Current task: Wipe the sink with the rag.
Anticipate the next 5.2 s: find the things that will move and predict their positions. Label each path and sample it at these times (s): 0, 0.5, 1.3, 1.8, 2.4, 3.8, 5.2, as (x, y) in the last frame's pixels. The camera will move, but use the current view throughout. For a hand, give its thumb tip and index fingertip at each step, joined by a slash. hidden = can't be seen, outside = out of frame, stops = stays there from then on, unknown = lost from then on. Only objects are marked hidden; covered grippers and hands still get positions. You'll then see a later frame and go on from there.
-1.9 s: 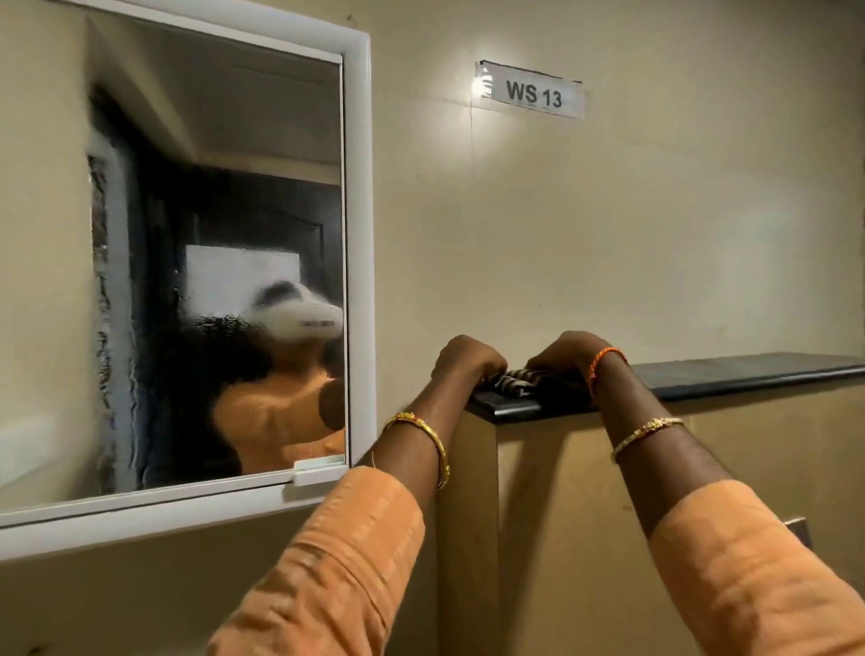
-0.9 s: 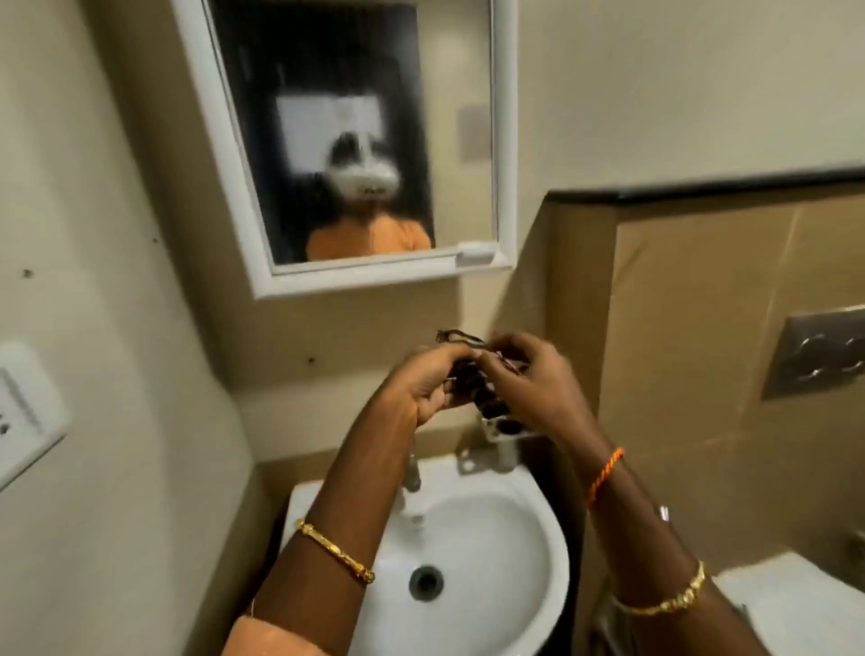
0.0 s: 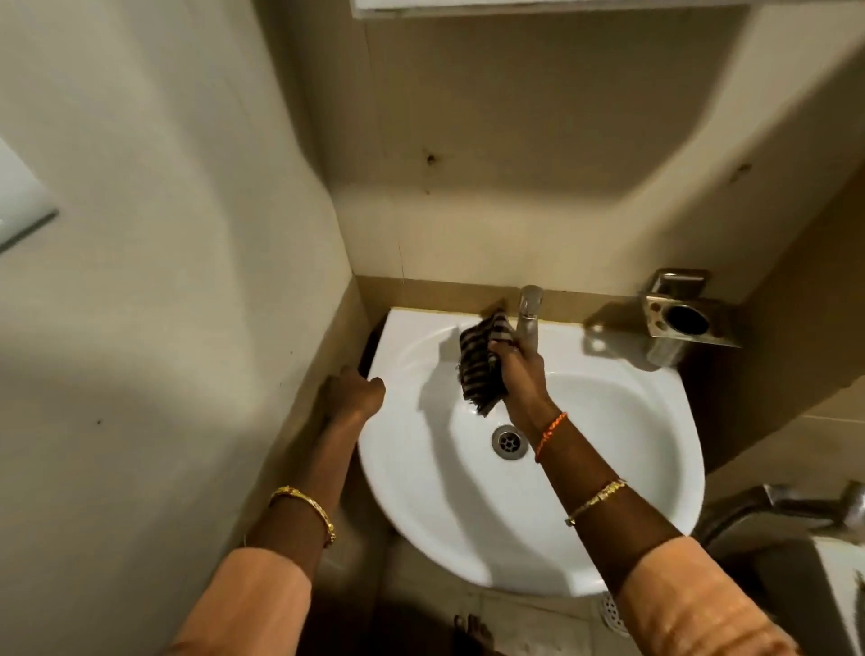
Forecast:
dark checkered rag: (484, 363) (482, 343) (426, 333) (440, 333) (484, 337) (406, 323) (449, 351)
left hand: (377, 383)/(356, 376) (381, 386)/(368, 375) (378, 399)/(369, 382) (379, 397)/(369, 381) (375, 397)/(368, 380) (359, 435)/(352, 424) (368, 428)/(357, 416)
right hand: (493, 348)/(492, 335) (467, 358)/(490, 330) (404, 342)/(419, 327) (418, 336)/(435, 318) (457, 347)/(471, 333) (403, 344)/(383, 321) (431, 363)/(441, 328)

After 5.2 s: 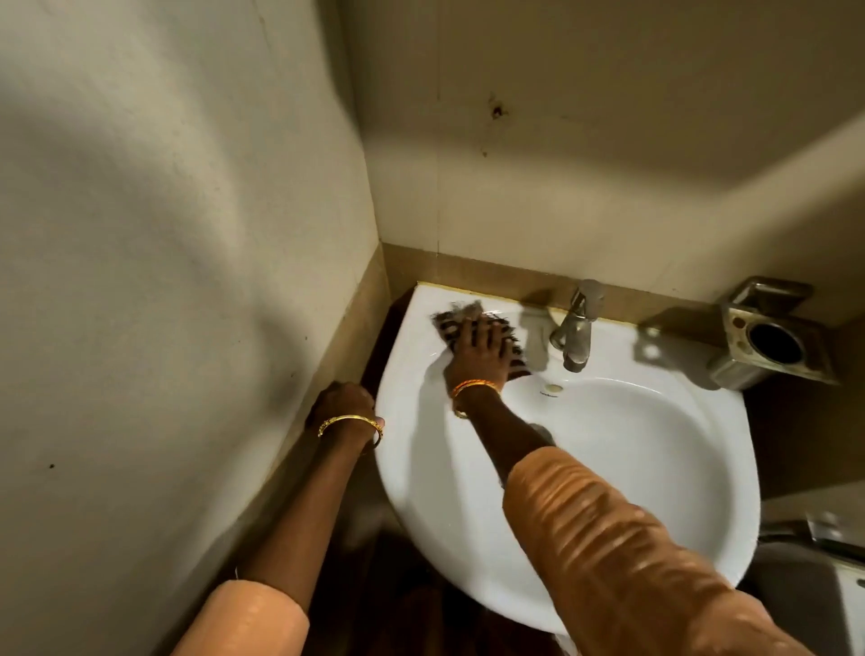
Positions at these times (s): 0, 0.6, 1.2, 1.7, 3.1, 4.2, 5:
dark checkered rag: (480, 339) (528, 338) (435, 354) (395, 377) (385, 437) (566, 607) (601, 591)
left hand: (386, 421)/(375, 405) (387, 429)/(375, 411) (384, 425)/(374, 409) (382, 433)/(373, 422) (345, 524)/(344, 520) (441, 541)/(410, 523) (508, 594)/(500, 590)
right hand: (459, 352)/(473, 313) (502, 344)/(531, 318) (424, 360)/(433, 324) (395, 391)/(380, 353) (377, 454)/(369, 416) (517, 601)/(514, 575) (553, 587)/(555, 577)

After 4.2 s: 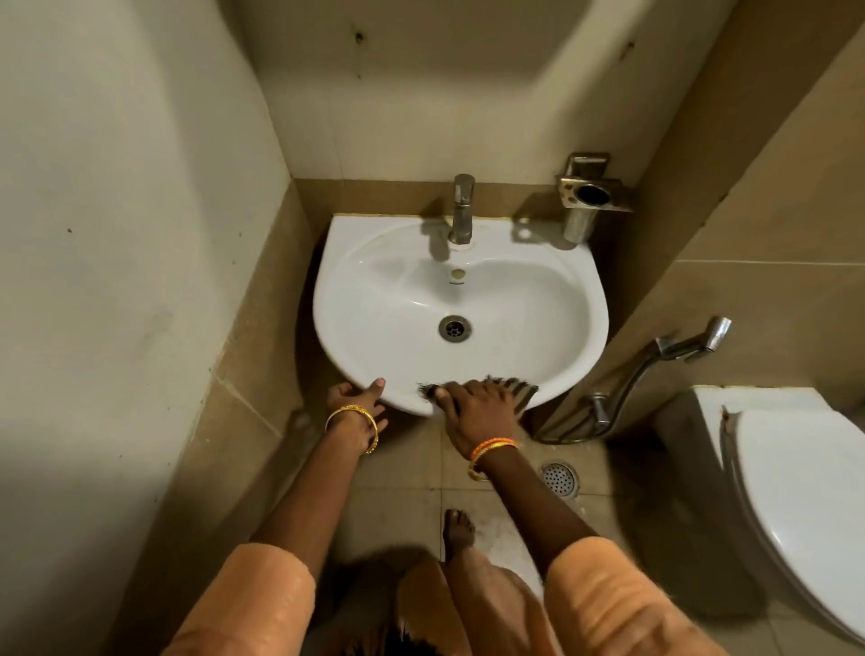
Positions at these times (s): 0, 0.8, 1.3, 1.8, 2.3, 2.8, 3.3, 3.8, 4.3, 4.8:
dark checkered rag: (481, 394) (508, 387) (589, 348) (597, 318) (590, 341) (599, 320) (584, 263) (568, 246) (541, 236) (525, 228)
left hand: (384, 380)/(359, 383) (439, 396)/(436, 406) (490, 386)/(481, 386) (501, 378)/(488, 393) (556, 366)/(538, 379) (561, 375)/(541, 381) (527, 354)/(515, 359) (366, 348)/(317, 330) (350, 337)/(312, 333) (336, 339)/(314, 333)
right hand: (443, 390)/(445, 393) (472, 388)/(477, 392) (560, 358)/(559, 357) (583, 335)/(572, 327) (577, 354)/(566, 337) (591, 334)/(584, 314) (577, 274)/(563, 256) (547, 256)/(554, 247) (511, 235)/(530, 229) (507, 248)/(505, 221)

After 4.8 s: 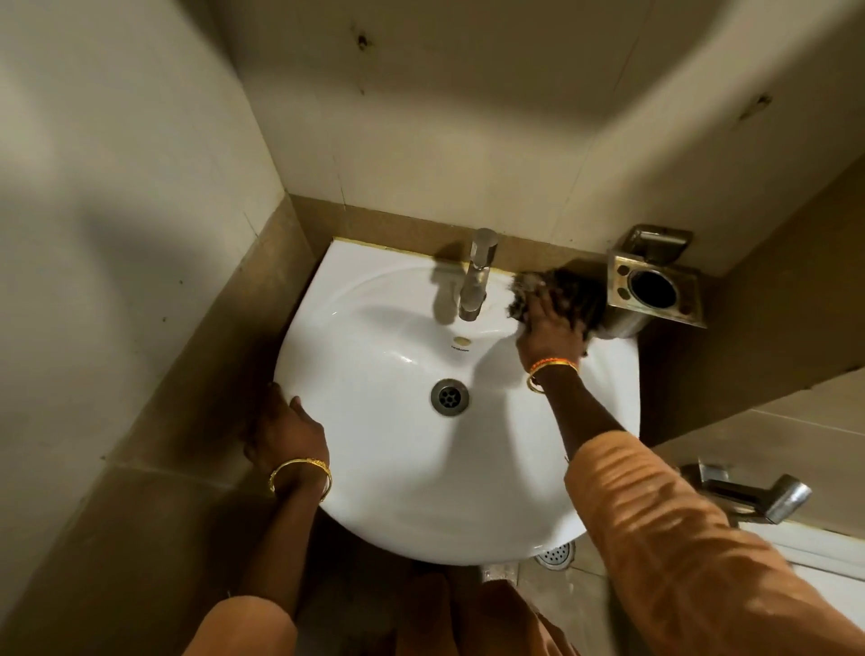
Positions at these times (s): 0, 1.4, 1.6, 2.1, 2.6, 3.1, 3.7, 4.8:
dark checkered rag: (557, 302) (439, 284) (427, 286) (394, 285) (336, 389) (325, 410) (449, 485) (453, 503)
left hand: (294, 406)/(272, 391) (295, 348)/(286, 350) (296, 349)/(287, 349) (295, 351)/(285, 347) (288, 351)/(286, 349) (292, 375)/(286, 358) (305, 415)/(271, 396) (301, 421)/(268, 408)
right hand: (528, 322)/(534, 285) (421, 293)/(432, 262) (399, 297)/(407, 265) (374, 294)/(370, 269) (319, 413)/(314, 385) (304, 400)/(314, 384) (421, 482)/(439, 472) (432, 512)/(443, 499)

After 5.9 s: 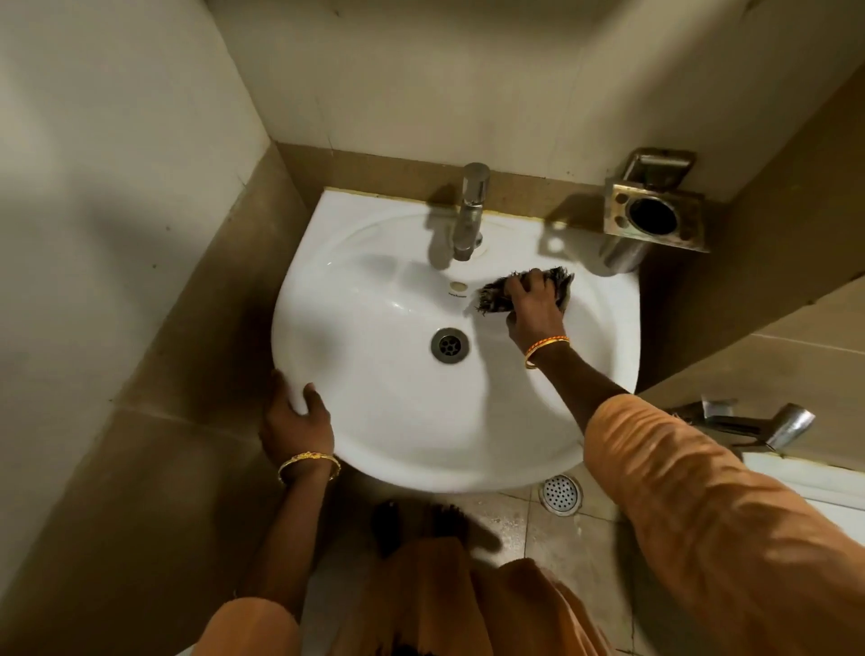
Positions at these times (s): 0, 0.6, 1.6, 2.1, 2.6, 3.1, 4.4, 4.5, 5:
dark checkered rag: (527, 289) (524, 344) (349, 304) (427, 302) (495, 290) (382, 272) (392, 376) (384, 351) (465, 364)
left hand: (310, 386)/(281, 375) (313, 388)/(282, 377) (293, 342)/(297, 336) (298, 340)/(278, 310) stops
right hand: (521, 321)/(512, 290) (508, 368)/(511, 327) (339, 320)/(349, 283) (423, 314)/(431, 291) (476, 304)/(517, 287) (362, 294)/(367, 265) (382, 380)/(394, 355) (376, 350)/(388, 334) (452, 371)/(455, 345)

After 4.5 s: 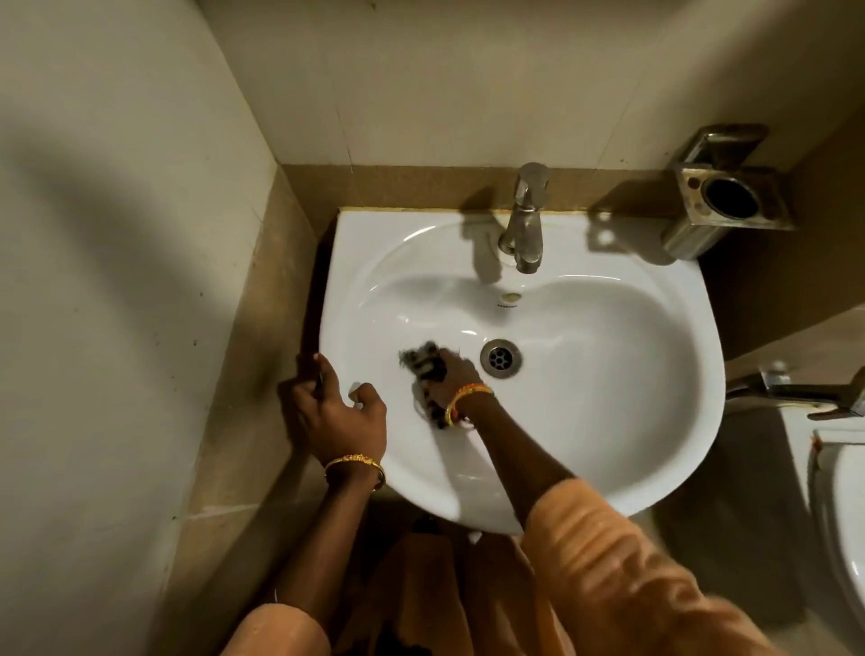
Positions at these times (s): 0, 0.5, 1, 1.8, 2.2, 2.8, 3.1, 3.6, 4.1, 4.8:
dark checkered rag: (434, 377) (521, 376) (453, 358) (587, 437) (638, 417) (433, 468) (485, 489) (689, 406) (436, 487) (323, 359)
left hand: (354, 390)/(323, 359) (356, 390)/(324, 359) (357, 393)/(326, 361) (356, 401)/(314, 387) (354, 403)/(323, 394) (351, 405)/(321, 394) (354, 404)/(322, 396) (353, 403)/(320, 390) (325, 396)/(326, 387) (280, 400)/(305, 394)
right hand: (428, 378)/(433, 357) (511, 386)/(505, 357) (443, 364)/(447, 331) (574, 445)/(582, 430) (630, 420)/(647, 395) (424, 458)/(452, 449) (473, 498)/(496, 495) (684, 417)/(711, 392) (428, 524)/(424, 481) (327, 374)/(314, 341)

